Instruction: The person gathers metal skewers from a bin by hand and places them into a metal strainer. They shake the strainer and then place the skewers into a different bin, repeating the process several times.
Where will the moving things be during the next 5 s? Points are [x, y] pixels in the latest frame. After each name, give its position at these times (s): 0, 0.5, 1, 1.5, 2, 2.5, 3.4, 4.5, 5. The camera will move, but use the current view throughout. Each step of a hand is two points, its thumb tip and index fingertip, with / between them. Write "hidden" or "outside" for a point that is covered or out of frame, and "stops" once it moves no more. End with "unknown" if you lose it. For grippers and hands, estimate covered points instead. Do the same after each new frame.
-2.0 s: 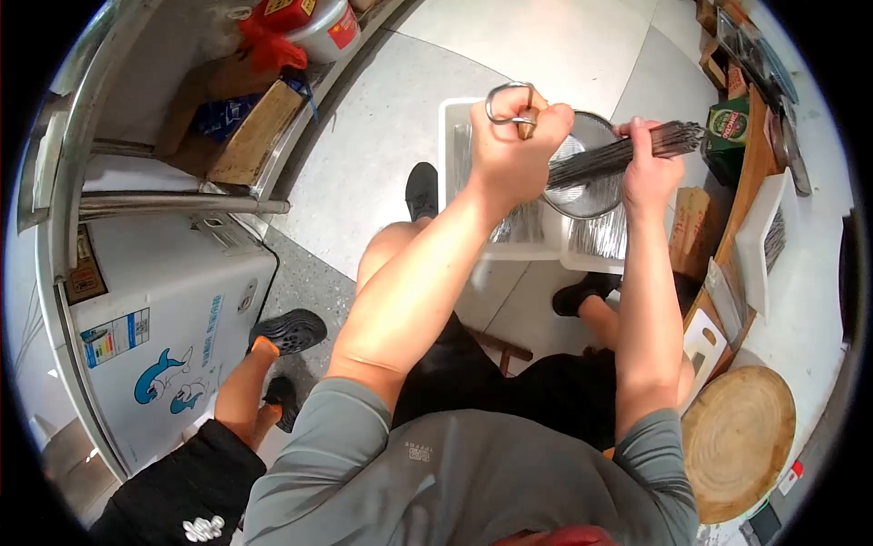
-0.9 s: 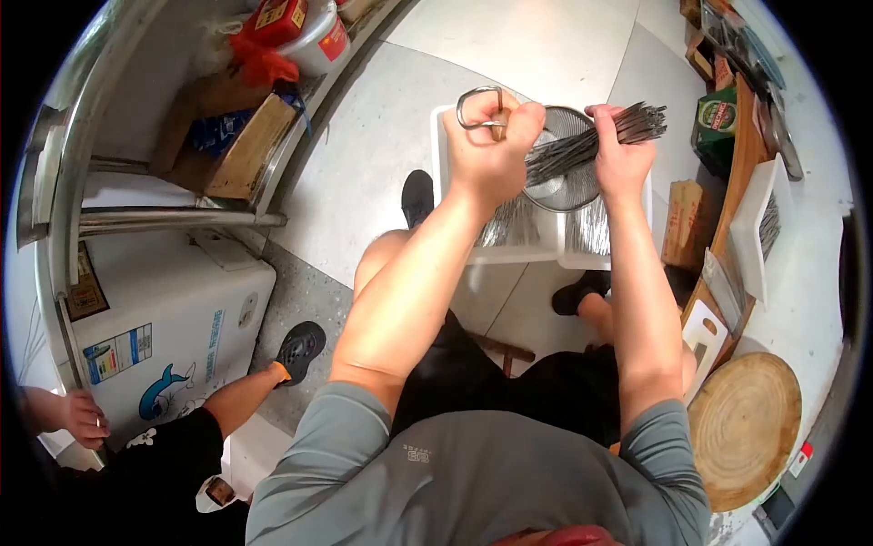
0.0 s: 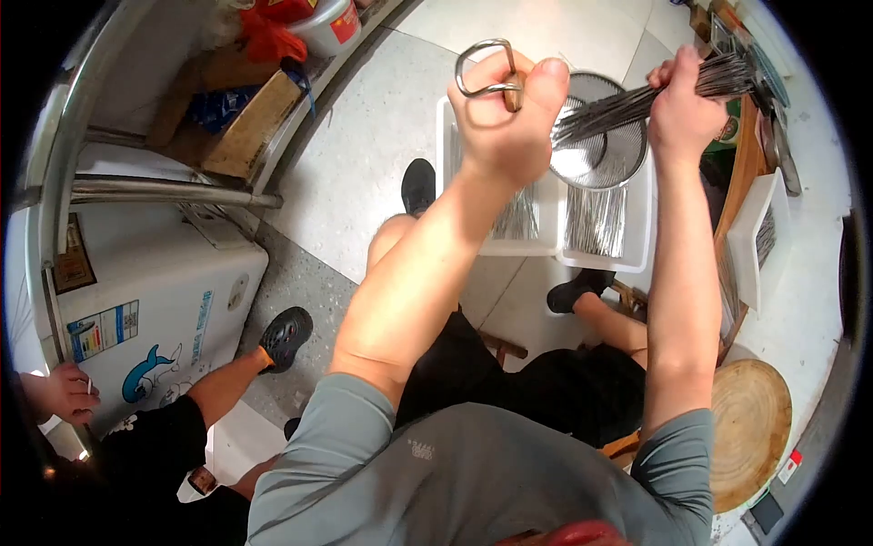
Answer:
metal mesh strainer with wooden handle: [593, 131] [577, 156] [586, 158] [592, 169] [590, 162] [610, 167] [626, 111] [465, 47] [404, 48]
bundle of metal skewers: [648, 101] [604, 141] [614, 149] [621, 162] [665, 178] [767, 281] [775, 267] hidden hidden
left hand: [543, 64]/[539, 107] [565, 95]/[544, 126] [553, 86]/[543, 120] [553, 99]/[547, 118] [548, 85]/[538, 116] [533, 81]/[519, 111] [528, 45]/[525, 74] [304, 58]/[332, 92] [305, 75]/[322, 103]
right hand: [684, 51]/[666, 68] [599, 115]/[605, 112] [619, 116]/[619, 121] [636, 128]/[631, 137] [756, 210]/[743, 214] [797, 337]/[791, 323] [796, 240]/[797, 247] [488, 175]/[535, 181] [504, 165]/[524, 170]

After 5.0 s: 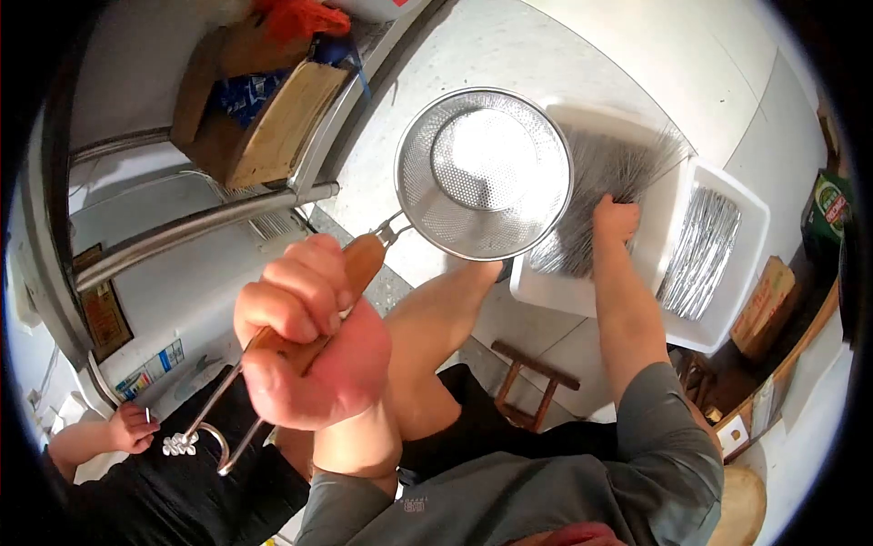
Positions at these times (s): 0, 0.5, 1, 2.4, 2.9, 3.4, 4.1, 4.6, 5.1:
metal mesh strainer with wooden handle: [483, 175] [547, 209] [553, 210] [609, 267] [619, 259] stops
small handful of metal skewers: [628, 184] [656, 194] [633, 200] hidden hidden hidden hidden hidden hidden
left hand: [245, 375]/[307, 340] [323, 436]/[367, 391] [339, 440]/[387, 397] [641, 326]/[634, 316] [594, 436]/[586, 418] unknown
right hand: [607, 198]/[628, 208] [624, 203]/[630, 208] [597, 225]/[609, 227] [716, 454]/[730, 438] [698, 468]/[715, 449] [692, 468]/[710, 451] [751, 415]/[759, 392] [771, 166]/[774, 169] [764, 127]/[767, 126]

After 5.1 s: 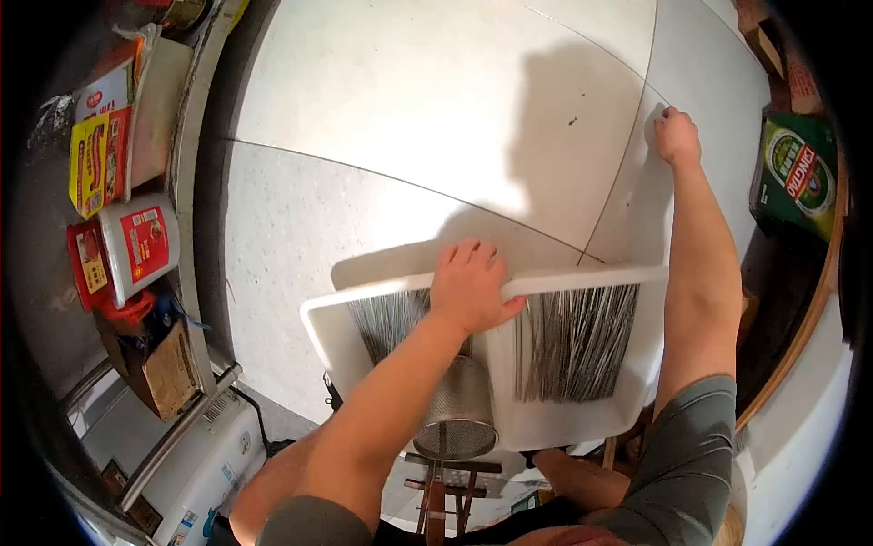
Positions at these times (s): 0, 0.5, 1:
single metal skewer: [625, 67] [599, 53] hidden
right hand: [662, 122]/[668, 115] [653, 103]/[656, 97] [624, 148]/[629, 154]

